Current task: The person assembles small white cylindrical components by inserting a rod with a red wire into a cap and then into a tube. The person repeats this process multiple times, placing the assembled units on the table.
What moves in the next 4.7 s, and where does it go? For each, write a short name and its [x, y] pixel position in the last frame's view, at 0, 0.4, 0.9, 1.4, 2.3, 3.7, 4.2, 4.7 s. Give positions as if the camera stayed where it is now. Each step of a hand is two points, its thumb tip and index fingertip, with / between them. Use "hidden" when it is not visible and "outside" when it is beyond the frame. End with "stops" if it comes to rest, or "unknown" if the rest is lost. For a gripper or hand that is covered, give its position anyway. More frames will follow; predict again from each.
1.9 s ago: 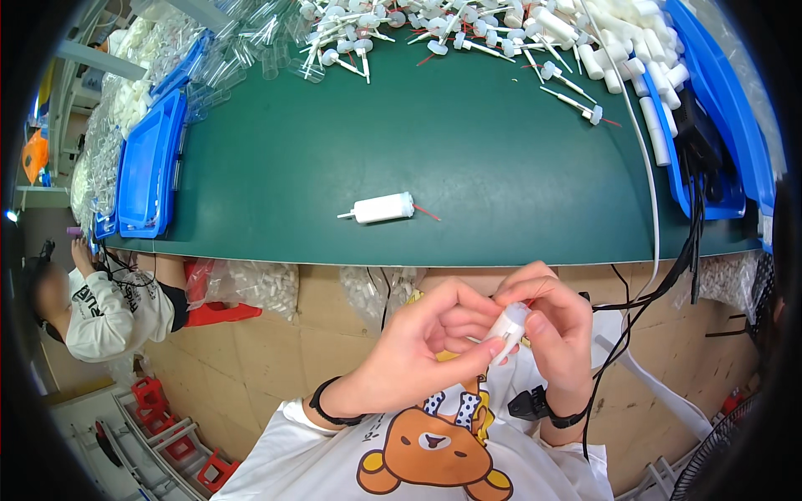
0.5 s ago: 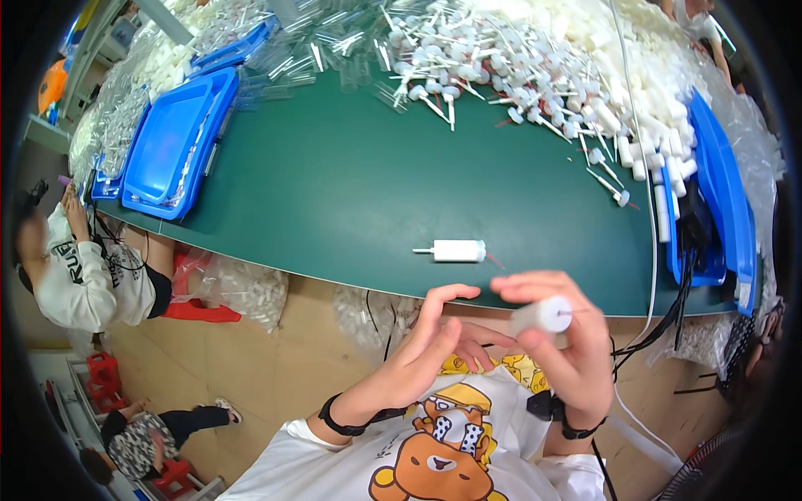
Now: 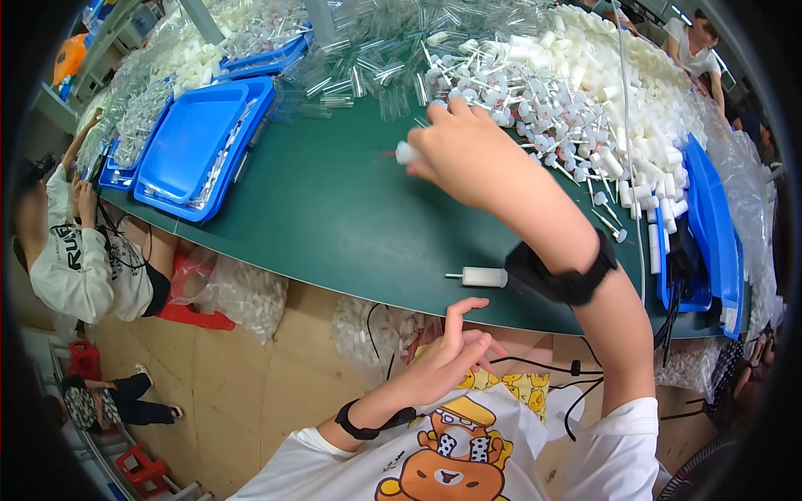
white cylinder with cap and red wire: [411, 153] [414, 145] [418, 169] [478, 221] [597, 383] [571, 378] stops
clear plastic tube: hidden hidden [413, 152] [458, 192] [507, 386] [536, 385] [531, 387] [530, 396]
left hand: [483, 337]/[482, 307] [482, 346]/[481, 308] [483, 344]/[480, 304] [473, 355]/[478, 332] [508, 406]/[501, 365] [539, 399]/[551, 364] [535, 402]/[533, 373] [534, 409]/[532, 381]
right hand: [419, 169]/[428, 147] [420, 161]/[428, 141] [415, 187]/[431, 167] [478, 262]/[471, 229] [592, 418]/[559, 370] [549, 389]/[560, 367] [546, 394]/[556, 372] [547, 392]/[552, 374]

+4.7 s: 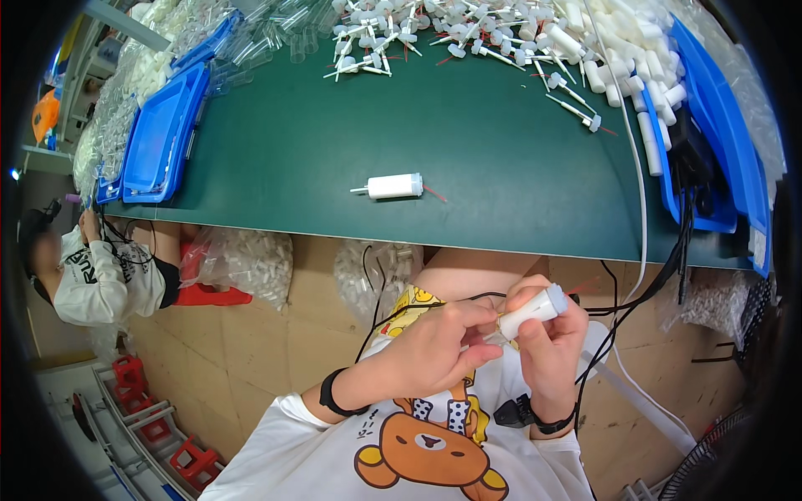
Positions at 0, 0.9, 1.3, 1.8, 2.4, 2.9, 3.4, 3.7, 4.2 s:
white cylinder with cap and red wire: [531, 312] [520, 302] [515, 307] [515, 325] [508, 339] [494, 341] [497, 336] [485, 305] [471, 308]
clear plastic tube: [489, 337] [483, 328] [480, 323] [492, 336] [491, 344] [484, 345] [487, 340] [481, 309] [470, 312]
left hand: [497, 355]/[489, 317] [489, 349]/[490, 310] [480, 324]/[474, 310] [489, 352]/[479, 324] [501, 359]/[491, 331] [499, 358]/[489, 334] [504, 344]/[495, 324] [487, 308]/[494, 288] [481, 310]/[479, 292]
right hand: [501, 333]/[506, 308] [500, 318]/[496, 305] [492, 322]/[487, 309] [527, 340]/[504, 307] [542, 347]/[513, 336] [520, 347]/[485, 337] [530, 334]/[476, 310] [509, 298]/[468, 275] [492, 308]/[468, 275]

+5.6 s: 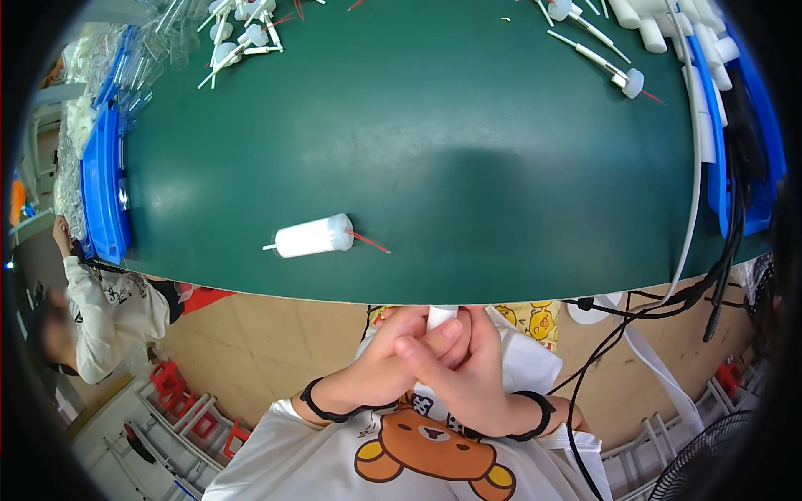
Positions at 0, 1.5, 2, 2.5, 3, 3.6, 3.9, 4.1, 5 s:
white cylinder with cap and red wire: [441, 318] [436, 334] [440, 314] [442, 315] [436, 319] [446, 302] [445, 316] [427, 326] [416, 317]
clear plastic tube: [441, 321] [436, 337] [440, 318] [442, 318] [436, 321] [446, 306] [445, 321] [426, 331] [416, 321]
left hand: [450, 317]/[467, 321] [449, 355]/[459, 319] [461, 315]/[456, 333] [461, 311]/[454, 332] [446, 325]/[442, 335] [471, 301]/[475, 317] [458, 333]/[468, 317] [450, 340]/[457, 328] [425, 322]/[441, 336]
right hand: [402, 348]/[422, 296] [423, 360]/[431, 307] [406, 345]/[411, 308] [417, 336]/[415, 303] [409, 336]/[403, 307] [418, 322]/[416, 298] [416, 347]/[437, 279] [425, 361]/[443, 291] [398, 366]/[406, 309]

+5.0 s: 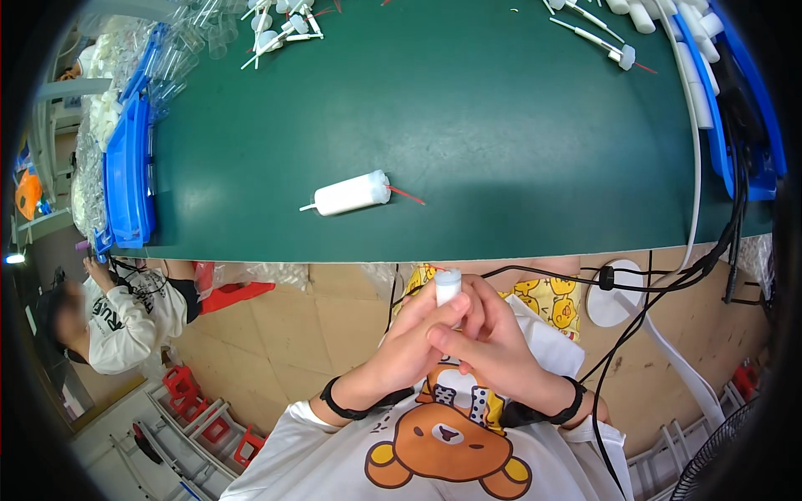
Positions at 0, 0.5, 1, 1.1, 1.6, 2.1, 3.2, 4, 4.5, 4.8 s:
white cylinder with cap and red wire: [447, 289] [461, 283] [455, 276] [445, 305] [324, 229] [368, 287] hidden hidden hidden hidden
clear plastic tube: [447, 293] [461, 286] [453, 280] [442, 310] [324, 232] [367, 289] hidden hidden hidden hidden
assembled white tube unit with red wire: [351, 194] [351, 194] [351, 194] [351, 194] [350, 182] [391, 289] hidden hidden hidden hidden
left hand: [457, 292]/[473, 309] [458, 283]/[470, 301] [473, 299]/[475, 301] [463, 324]/[454, 311] [348, 218]/[318, 221] [381, 294]/[364, 289] [401, 283]/[394, 274] [343, 275]/[339, 254] [388, 292]/[378, 255] [372, 497]/[368, 491]
right hand: [430, 338]/[436, 286] [441, 304]/[439, 266] [424, 312]/[430, 271] [438, 334]/[446, 284] [464, 329]/[461, 304] [438, 337]/[436, 323] [433, 341]/[434, 326] [434, 339]/[437, 324] [443, 337]/[444, 324] [443, 335]/[442, 323]

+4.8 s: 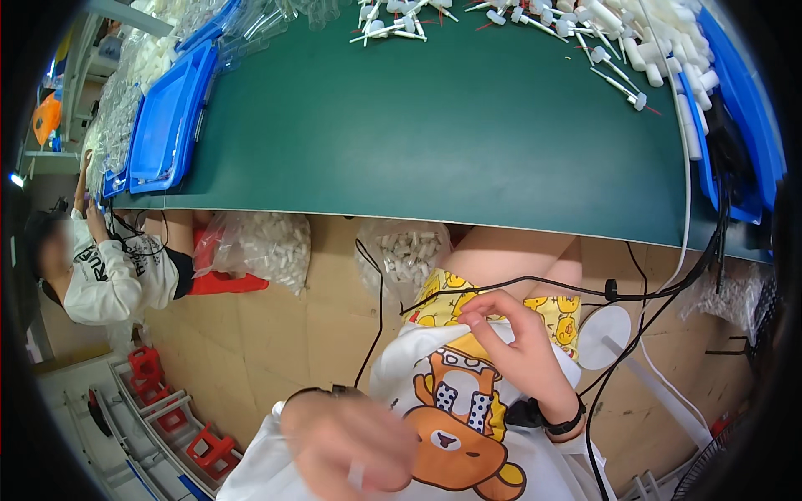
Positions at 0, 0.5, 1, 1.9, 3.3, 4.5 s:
capped rod with red wire: [622, 89] [622, 89] [622, 89] hidden [575, 221] [534, 274]
white foam sleeve: hidden hidden hidden hidden [506, 197] [507, 240]
right hand: [471, 321]/[469, 312] [475, 317]/[472, 308] [596, 192]/[598, 177] [632, 75]/[637, 66] [563, 277]/[550, 235] [511, 293]/[530, 245]

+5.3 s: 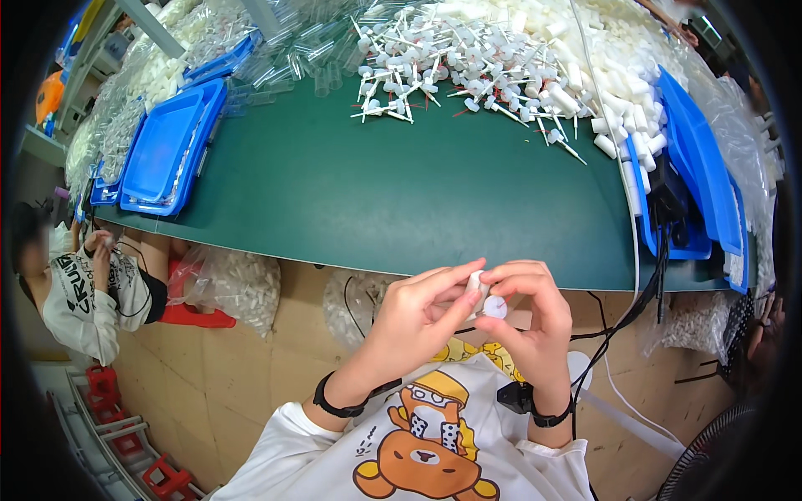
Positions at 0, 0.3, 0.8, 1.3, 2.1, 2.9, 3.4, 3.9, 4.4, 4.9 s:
capped rod with red wire: [494, 307] [487, 313] [499, 294] [489, 305] [495, 311] [506, 329] [510, 338] [552, 366] [527, 374] [520, 378]
white foam sleeve: [476, 287] [474, 288] [488, 301] [483, 312] [478, 312] [502, 332] [500, 340] [535, 365] [511, 374] [505, 378]
clear plastic tube: hidden hidden hidden hidden hidden hidden [287, 72] [477, 362] [471, 377] [477, 378]
left hand: [473, 296]/[481, 262] [470, 298]/[480, 267] [478, 311]/[492, 278] [485, 320]/[480, 291] [486, 329]/[485, 304] [299, 97]/[295, 98] [298, 89]/[301, 88] [484, 382]/[486, 349] [475, 391]/[483, 358] [477, 387]/[470, 366]
right hand: [472, 317]/[498, 289] [465, 326]/[493, 297] [479, 297]/[502, 279] [502, 304]/[496, 286] [483, 339]/[495, 283] [484, 342]/[484, 315] [492, 352]/[494, 329] [500, 383]/[532, 354] [487, 389]/[504, 363] [482, 394]/[497, 367]

